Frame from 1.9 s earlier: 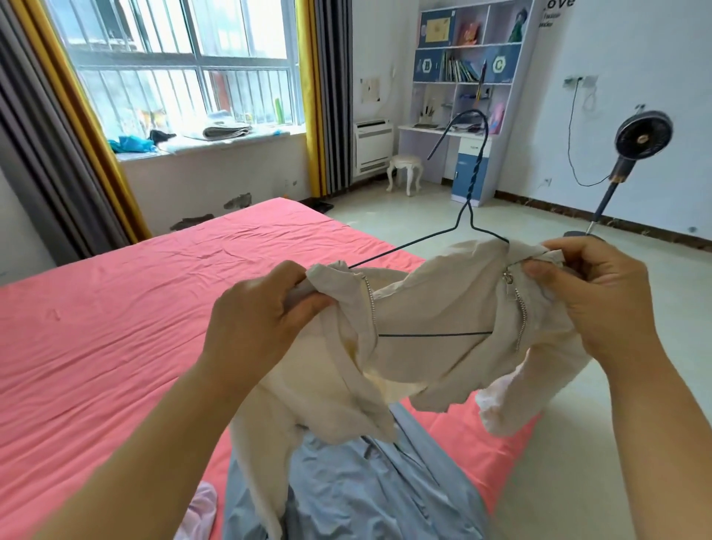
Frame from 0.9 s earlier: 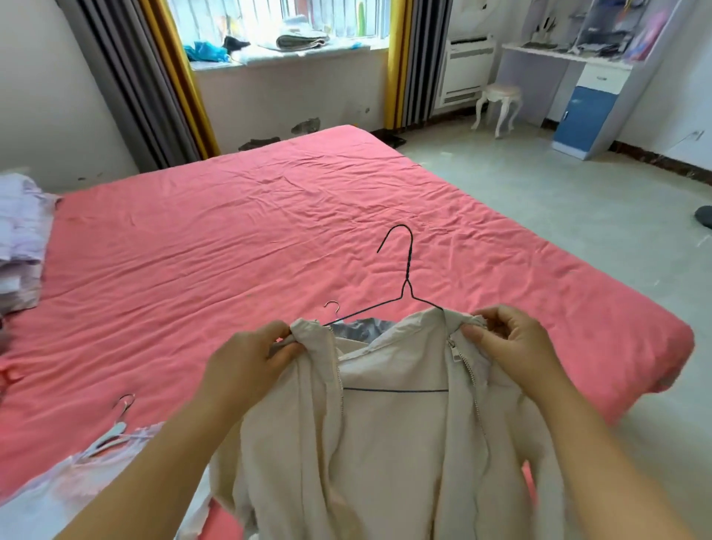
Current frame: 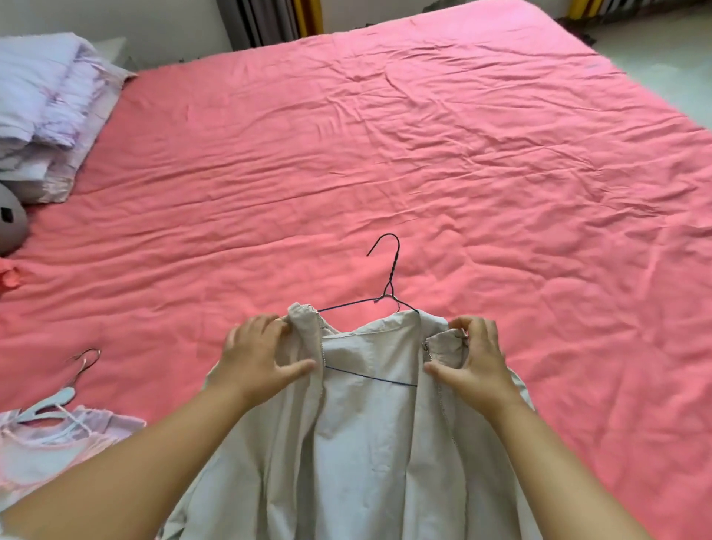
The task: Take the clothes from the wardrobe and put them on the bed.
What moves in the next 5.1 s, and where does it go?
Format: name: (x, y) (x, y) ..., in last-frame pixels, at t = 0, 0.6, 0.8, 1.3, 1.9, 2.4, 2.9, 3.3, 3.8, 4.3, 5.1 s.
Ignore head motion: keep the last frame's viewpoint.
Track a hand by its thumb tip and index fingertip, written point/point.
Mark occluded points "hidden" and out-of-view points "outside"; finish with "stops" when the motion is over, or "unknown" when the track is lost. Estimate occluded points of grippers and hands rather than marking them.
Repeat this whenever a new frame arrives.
left hand: (314, 361)/(289, 328) (332, 391)/(313, 345) (247, 426)/(255, 385) outside unknown
right hand: (425, 368)/(445, 326) (399, 367)/(417, 329) (343, 396)/(361, 370) outside unknown

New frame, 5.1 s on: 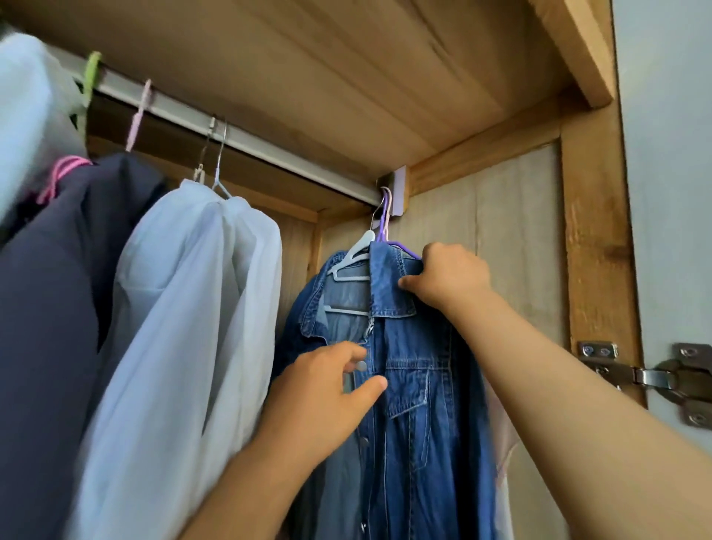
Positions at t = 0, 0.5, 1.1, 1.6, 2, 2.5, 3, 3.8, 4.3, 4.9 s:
blue denim jacket on white hanger: (400, 395) (396, 374) (422, 443) outside outside hidden hidden hidden hidden hidden
left hand: (386, 374)/(372, 344) (368, 366)/(358, 339) (390, 394)/(377, 345) (422, 468)/(382, 386) outside unknown
right hand: (404, 274)/(426, 263) (425, 264)/(443, 267) (483, 325)/(511, 333) outside outside unknown

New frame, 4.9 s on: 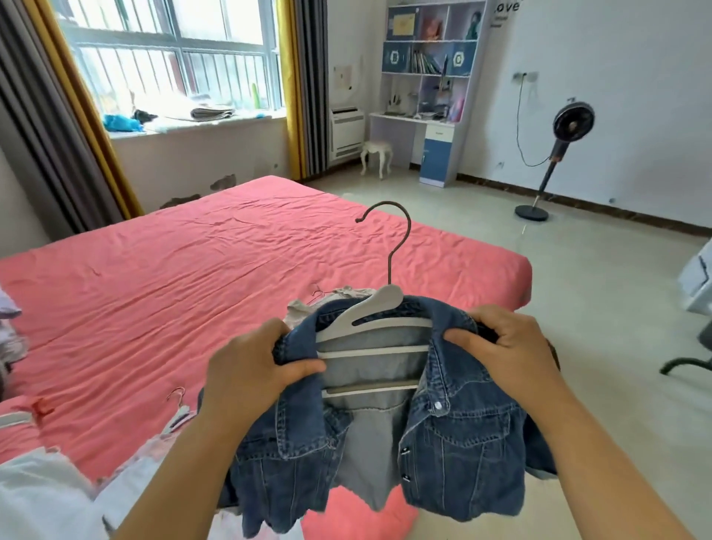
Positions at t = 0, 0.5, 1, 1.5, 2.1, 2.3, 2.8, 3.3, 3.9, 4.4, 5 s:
blue denim jacket on white hanger: (378, 418) (387, 331) (391, 303) (358, 313) (342, 337) (342, 340) (345, 332) (345, 332) hidden hidden hidden
left hand: (328, 364)/(285, 356) (357, 289)/(330, 288) (360, 271)/(338, 273) (332, 283)/(316, 291) (308, 311)/(295, 311) (307, 312)/(292, 309) (296, 303)/(291, 305) (204, 393)/(194, 399) outside unknown
right hand: (445, 334)/(459, 337) (424, 261)/(435, 260) (400, 245)/(405, 239) (359, 266)/(364, 266) (340, 294)/(340, 287) (339, 296)/(338, 290) (323, 295)/(321, 290) (245, 367)/(238, 358) outside unknown

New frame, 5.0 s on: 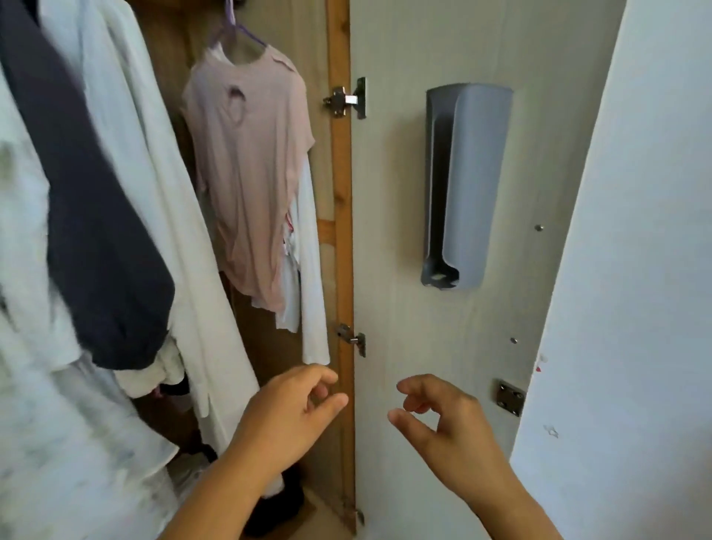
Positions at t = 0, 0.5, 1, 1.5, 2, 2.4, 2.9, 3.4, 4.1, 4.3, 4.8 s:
pink top and white shirt on hangers: (250, 178) (250, 178) (250, 178) (250, 178) (240, 125) (239, 126) (236, 113) (230, 108) (249, 135) (264, 168) (296, 268)
left hand: (349, 391)/(345, 370) (284, 257)/(276, 242) (275, 151)/(266, 140) (248, 121)/(240, 111) (232, 133)/(226, 124) (224, 130)/(216, 123) (222, 125)/(206, 121) (234, 139)/(219, 132) (238, 136)/(225, 132) (235, 130)/(239, 130) (271, 191)/(261, 169)
right hand: (384, 407)/(390, 383) (306, 241)/(313, 219) (286, 140)/(295, 123) (266, 72)/(279, 45) (267, 54)/(277, 50) (277, 53)/(282, 59) (276, 45)/(287, 57) (267, 34)/(277, 45) (295, 72)/(305, 92) (307, 106)/(314, 124) (335, 217)/(336, 229)

